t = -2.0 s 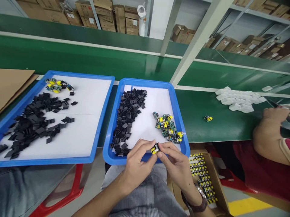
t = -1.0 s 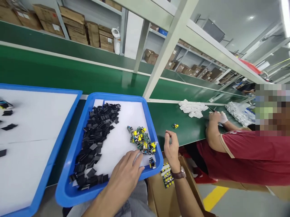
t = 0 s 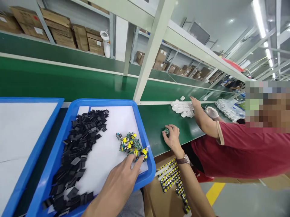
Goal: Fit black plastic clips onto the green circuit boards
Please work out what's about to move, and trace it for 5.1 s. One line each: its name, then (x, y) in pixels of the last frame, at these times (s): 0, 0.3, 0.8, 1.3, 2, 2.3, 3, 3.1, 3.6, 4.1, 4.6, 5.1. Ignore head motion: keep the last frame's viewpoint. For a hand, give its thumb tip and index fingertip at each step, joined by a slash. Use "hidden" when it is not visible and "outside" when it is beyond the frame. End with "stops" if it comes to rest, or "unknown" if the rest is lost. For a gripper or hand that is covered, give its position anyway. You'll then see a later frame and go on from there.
green circuit board with yellow parts: (166, 131) (168, 129) (171, 126) stops
green circuit board with yellow parts: hidden hidden hidden (116, 179) (94, 213) (104, 198) (117, 177) (116, 182) (101, 195) (113, 204) (122, 188) (129, 175)
black plastic clip: hidden hidden hidden (104, 135) (92, 194) (106, 215) (149, 191) (143, 189) (108, 198) (118, 199) (127, 181) (132, 170)
left hand: (133, 166)/(142, 157) (135, 165)/(142, 161) (112, 173)/(113, 157) (114, 186)/(118, 175) (85, 201)/(93, 204) outside (119, 178)/(123, 166) (113, 184)/(120, 169) (95, 204)/(107, 183) (110, 213)/(119, 187) (121, 197)/(124, 180) (130, 183)/(133, 169)
right hand: (165, 130)/(165, 127) (160, 124)/(160, 119) (110, 151)/(103, 150) (105, 133)/(102, 136) (93, 201)/(91, 199) outside (151, 192)/(149, 190) (144, 191)/(143, 190) (113, 202)/(108, 201) (123, 208)/(116, 207) (130, 188)/(127, 188) (136, 174)/(132, 174)

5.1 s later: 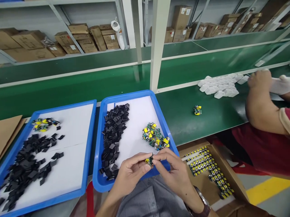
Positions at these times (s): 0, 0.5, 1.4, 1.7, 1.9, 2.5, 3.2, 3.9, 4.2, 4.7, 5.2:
green circuit board with yellow parts: (150, 160) (148, 165) (147, 163) (148, 165) (151, 163) (144, 165) (142, 168) (164, 148) (188, 121) (188, 115) (188, 115)
green circuit board with yellow parts: hidden hidden hidden hidden hidden hidden hidden hidden hidden (147, 141) (141, 160)
black plastic clip: (152, 157) (151, 162) (149, 160) (150, 162) (154, 161) (149, 161) (147, 163) hidden hidden hidden hidden
left hand: (151, 167)/(152, 156) (150, 169)/(151, 158) (150, 169)/(149, 159) (151, 169)/(151, 159) (153, 168)/(153, 157) (146, 169)/(145, 156) (145, 170)/(144, 159) (151, 163)/(148, 149) (145, 155)/(145, 144) (144, 149)/(149, 139) (141, 167)/(142, 159)
right hand: (155, 160)/(152, 160) (155, 165)/(150, 163) (153, 162)/(149, 163) (154, 163)/(151, 165) (153, 161)/(152, 159) (153, 169)/(149, 161) (151, 170)/(144, 161) (168, 147)/(165, 145) (191, 116)/(191, 113) (147, 121)/(143, 117) (121, 127)/(121, 126)

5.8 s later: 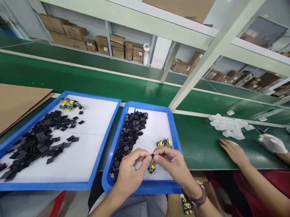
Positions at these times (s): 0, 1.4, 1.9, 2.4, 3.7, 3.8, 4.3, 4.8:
green circuit board with yellow parts: (152, 168) (158, 167) (157, 171) (158, 172) (156, 178) (157, 176) (204, 146) (207, 143)
black plastic clip: (152, 156) (166, 167) (163, 171) (165, 170) (158, 174) (159, 172) hidden hidden
left hand: (149, 157)/(151, 162) (157, 172)/(158, 162) (161, 175)/(161, 162) (160, 178)/(162, 164) (160, 182)/(160, 166) (160, 181)/(161, 166) (157, 162)/(162, 153) (156, 172)/(161, 167)
right hand: (153, 159)/(152, 159) (167, 170)/(166, 165) (168, 175)/(165, 171) (168, 177)/(165, 173) (163, 184)/(160, 175) (160, 184)/(159, 176) (210, 140)/(207, 146) (154, 137)/(152, 134)

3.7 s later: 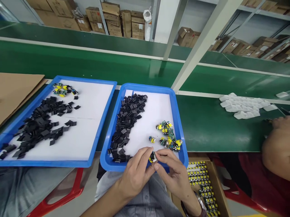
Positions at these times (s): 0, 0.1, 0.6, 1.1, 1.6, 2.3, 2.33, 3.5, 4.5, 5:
green circuit board with yellow parts: (152, 158) (154, 156) (208, 128) (211, 124) stops
green circuit board with yellow parts: (152, 139) (152, 139) (152, 139) (152, 139) (152, 139) (152, 139) (152, 139) (152, 139) (150, 151) (152, 152)
black plastic clip: hidden hidden hidden hidden (140, 117) (139, 116) (138, 118) (160, 151) (158, 148) (157, 152)
left hand: (154, 163)/(155, 149) (154, 162)/(156, 148) (154, 144)/(159, 135) (153, 153)/(158, 148) (143, 148)/(147, 139) (133, 145)/(136, 138) (132, 144)/(135, 136) (152, 152)/(158, 150) (149, 150)/(153, 142) (154, 159)/(157, 145)
right hand: (157, 164)/(153, 157) (154, 165)/(152, 158) (215, 122)/(211, 128) (151, 120)/(149, 118) (141, 118)/(141, 119) (140, 118)/(140, 121) (140, 120)/(139, 123) (165, 152)/(163, 152) (161, 150)/(161, 149) (161, 155)/(159, 153)

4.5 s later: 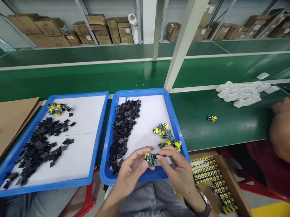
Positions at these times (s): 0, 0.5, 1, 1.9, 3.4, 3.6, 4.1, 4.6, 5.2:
green circuit board with yellow parts: (150, 159) (151, 160) (152, 161) (153, 159) (205, 123) stops
black plastic clip: hidden hidden hidden hidden hidden hidden (134, 126) (138, 139) (140, 158)
left hand: (146, 159)/(150, 150) (151, 168)/(154, 153) (151, 168)/(153, 154) (149, 165)/(153, 154) (152, 161)/(156, 153) (151, 163)/(156, 155) (153, 166)/(157, 158) (130, 151)/(128, 138) (139, 160)/(142, 162)
right hand: (159, 157)/(158, 156) (159, 163)/(155, 163) (158, 166)/(154, 165) (158, 165)/(156, 158) (139, 125)/(136, 124) (134, 125)/(134, 127) (138, 127)/(137, 127) (142, 137)/(139, 139) (144, 158)/(144, 160)

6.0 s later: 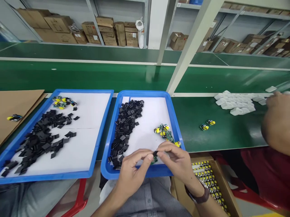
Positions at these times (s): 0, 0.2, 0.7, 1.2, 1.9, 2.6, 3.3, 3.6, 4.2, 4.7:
green circuit board with yellow parts: (154, 160) (154, 160) (156, 161) (154, 160) (155, 160) (154, 158) (182, 138) (203, 124) (202, 128) (202, 128)
green circuit board with yellow parts: hidden hidden hidden hidden hidden hidden hidden (158, 126) (158, 131) (150, 153)
black plastic clip: (155, 153) (174, 150) (162, 155) (159, 157) (158, 157) (158, 156) hidden hidden hidden hidden
left hand: (149, 157)/(153, 155) (152, 161)/(153, 146) (157, 166)/(160, 153) (155, 167)/(157, 149) (154, 164)/(157, 151) (152, 162)/(155, 152) (158, 155)/(159, 138) (153, 139)/(161, 133) (151, 139)/(156, 137) (146, 149)/(147, 142)
right hand: (161, 153)/(159, 152) (177, 151)/(176, 149) (166, 158)/(163, 155) (163, 161)/(160, 161) (161, 162)/(158, 164) (159, 165)/(159, 156) (183, 141)/(182, 139) (206, 120)/(205, 123) (140, 123)/(137, 123) (138, 128)/(139, 129)

